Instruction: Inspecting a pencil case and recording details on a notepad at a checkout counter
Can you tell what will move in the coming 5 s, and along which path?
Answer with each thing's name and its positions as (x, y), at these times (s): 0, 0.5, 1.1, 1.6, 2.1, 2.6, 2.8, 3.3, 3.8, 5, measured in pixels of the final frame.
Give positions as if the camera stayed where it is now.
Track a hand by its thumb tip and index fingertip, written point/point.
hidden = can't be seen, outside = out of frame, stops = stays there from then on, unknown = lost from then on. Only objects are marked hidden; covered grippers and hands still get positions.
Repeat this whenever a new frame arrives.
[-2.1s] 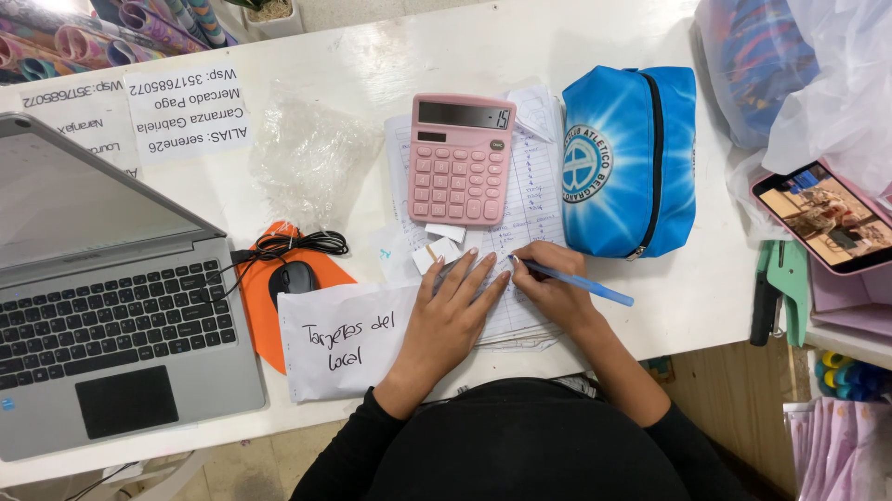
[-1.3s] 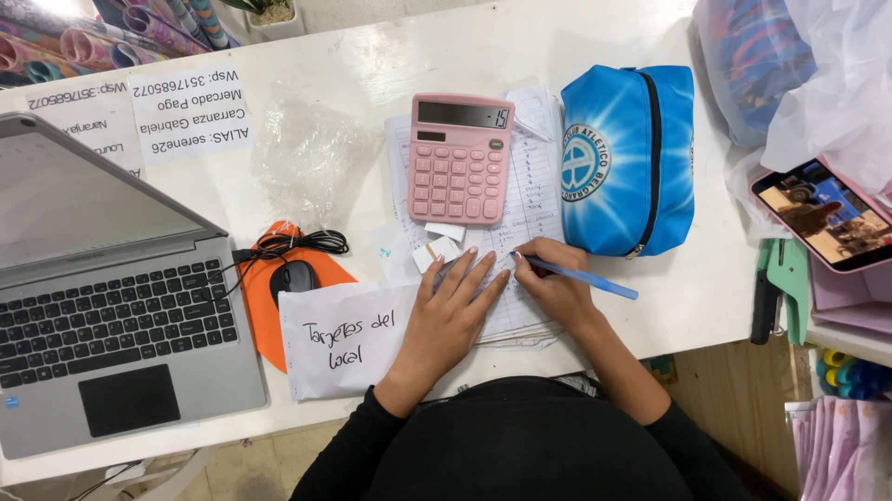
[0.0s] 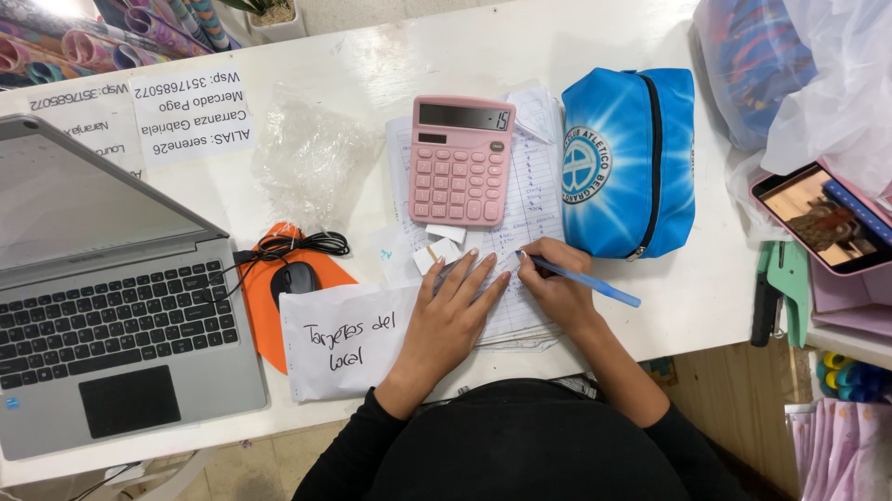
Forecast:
blue ballpoint pen: (583, 280) (587, 277) (579, 284) (580, 282) (581, 279) (581, 279) (583, 281) (582, 280) (582, 280) (578, 239)
right hand: (523, 250)/(520, 255) (522, 255)/(520, 259) (511, 261)/(512, 266) (510, 259)/(512, 265) (514, 258)/(515, 263) (514, 258)/(517, 262) (520, 255)/(518, 262) (518, 256)/(519, 262) (522, 254)/(520, 260) (535, 239)/(531, 237)

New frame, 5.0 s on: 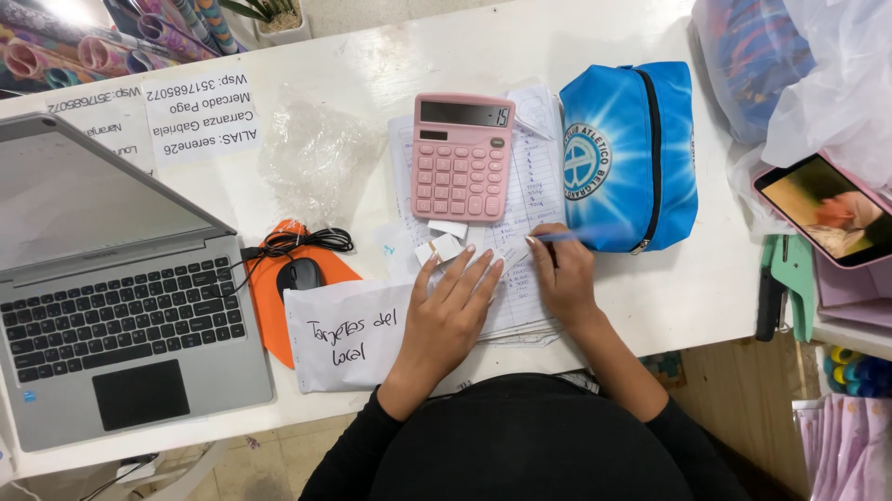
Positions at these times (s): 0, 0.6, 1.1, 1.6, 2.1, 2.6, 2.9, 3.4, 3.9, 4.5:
blue ballpoint pen: (578, 234) (521, 202) stops
left hand: (492, 296)/(504, 263) (451, 265)/(440, 237) (434, 277)/(423, 256) (295, 257)/(259, 233) (273, 250)/(282, 237) (228, 246)/(241, 244) (230, 264)/(245, 260) (249, 284)/(262, 275) (399, 280)/(398, 278) (502, 307)/(472, 254)
right hand: (536, 234)/(532, 233) (523, 242)/(539, 258) (480, 256)/(482, 255) (319, 242)/(284, 233) (280, 237)/(250, 218) (255, 230)/(250, 232) (291, 236)/(284, 238) (292, 278)/(265, 245) (424, 284)/(401, 284) (537, 281)/(528, 269)

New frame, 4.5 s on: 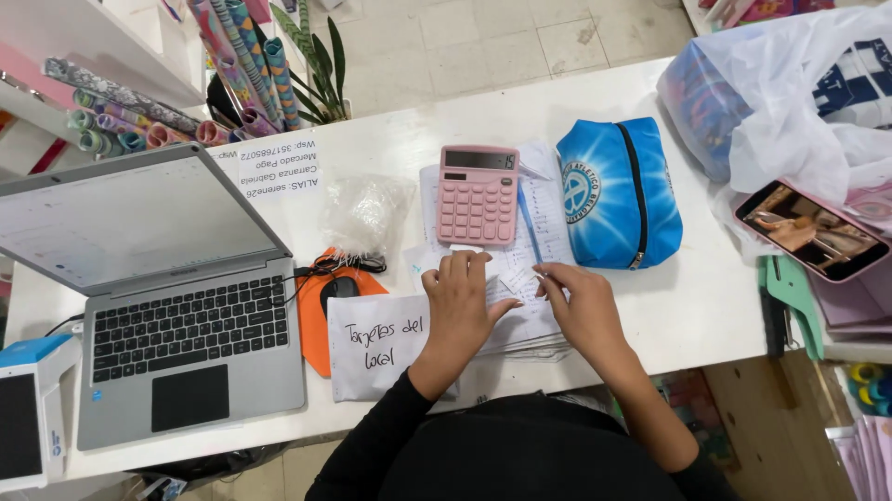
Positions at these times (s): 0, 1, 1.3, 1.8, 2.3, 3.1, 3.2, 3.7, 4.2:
left hand: (513, 306)/(486, 258) (524, 295)/(506, 280) (521, 297)/(505, 280) (520, 297)/(508, 286) (521, 299)/(513, 264) (519, 300)/(511, 264) (521, 300)/(512, 268) (517, 294)/(500, 281) (519, 293)/(503, 282)
right hand: (542, 280)/(534, 271) (538, 287)/(535, 291) (538, 289)/(536, 294) (536, 286)/(532, 288) (536, 282)/(532, 282) (525, 282)/(525, 287) stops

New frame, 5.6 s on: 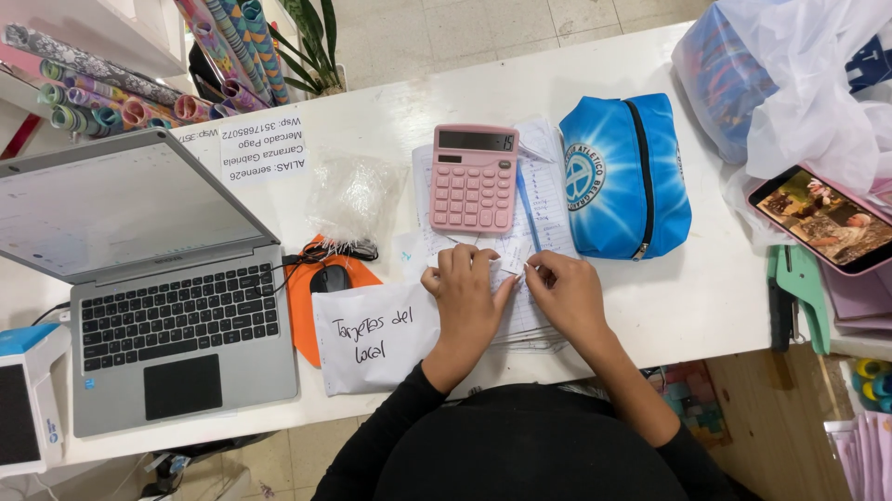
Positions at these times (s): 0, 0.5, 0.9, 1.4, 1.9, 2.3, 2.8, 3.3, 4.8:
small white paper tag: (511, 264) (513, 262) (511, 258) (516, 256) (526, 249) (516, 268) (547, 286) (601, 295) (674, 265)
left hand: (511, 277)/(494, 261) (514, 274)/(496, 264) (509, 276)/(492, 261) (506, 280)/(494, 262) (511, 279)/(515, 265) (513, 264)/(509, 256) (538, 279)/(545, 277) (595, 292)/(602, 292) (685, 241)/(693, 239)
right hand: (529, 268)/(526, 268) (527, 264)/(524, 266) (525, 269)/(522, 271) (521, 267)/(519, 268) (526, 260)/(520, 264) (521, 273)/(519, 276) (549, 283)/(544, 282) (598, 298)/(595, 302) (676, 275)/(670, 273)

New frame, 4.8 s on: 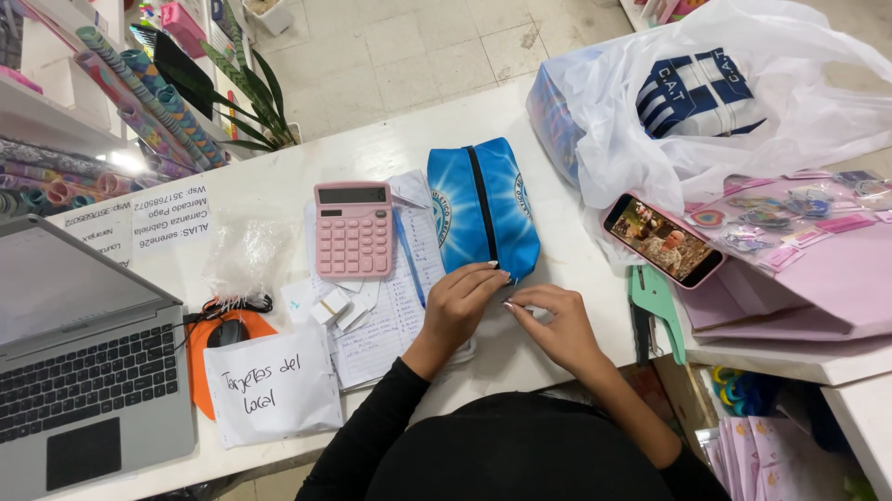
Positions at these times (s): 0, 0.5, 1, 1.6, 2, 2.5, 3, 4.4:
left hand: (501, 276)/(507, 274) (498, 276)/(499, 272) (503, 288)/(510, 280) (494, 285)/(503, 281) (491, 285)/(497, 282) (488, 284)/(499, 282) (490, 285)/(484, 281) (490, 292)/(485, 301)
right hand: (512, 306)/(505, 305) (509, 303)/(503, 307) (507, 297)/(502, 300) (506, 286)/(501, 283) (505, 289)/(505, 284) (504, 288)/(504, 276) (502, 289)/(505, 282) (502, 287)/(499, 288)

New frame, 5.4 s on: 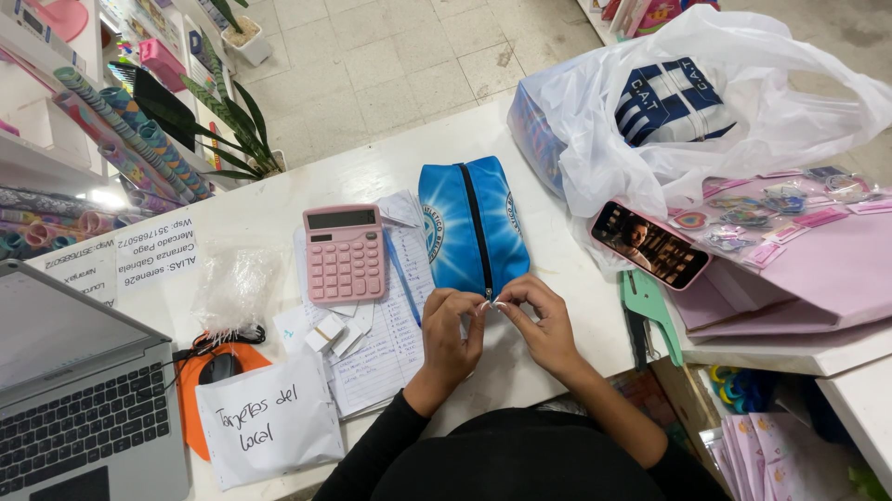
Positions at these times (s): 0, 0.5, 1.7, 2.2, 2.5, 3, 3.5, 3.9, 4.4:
left hand: (485, 304)/(478, 316) (486, 305)/(482, 317) (484, 304)/(477, 331) (485, 302)/(475, 321) (485, 304)/(473, 321) (488, 305)/(477, 318) (473, 290)/(473, 292) (457, 281)/(429, 247) (454, 296)/(429, 255)
right hand: (498, 302)/(496, 299) (497, 301)/(493, 299) (493, 305)/(491, 302) (501, 299)/(498, 297) (497, 301)/(497, 295) (503, 299)/(499, 297) (507, 291)/(505, 286) (486, 302)/(518, 241) (471, 330)/(499, 259)

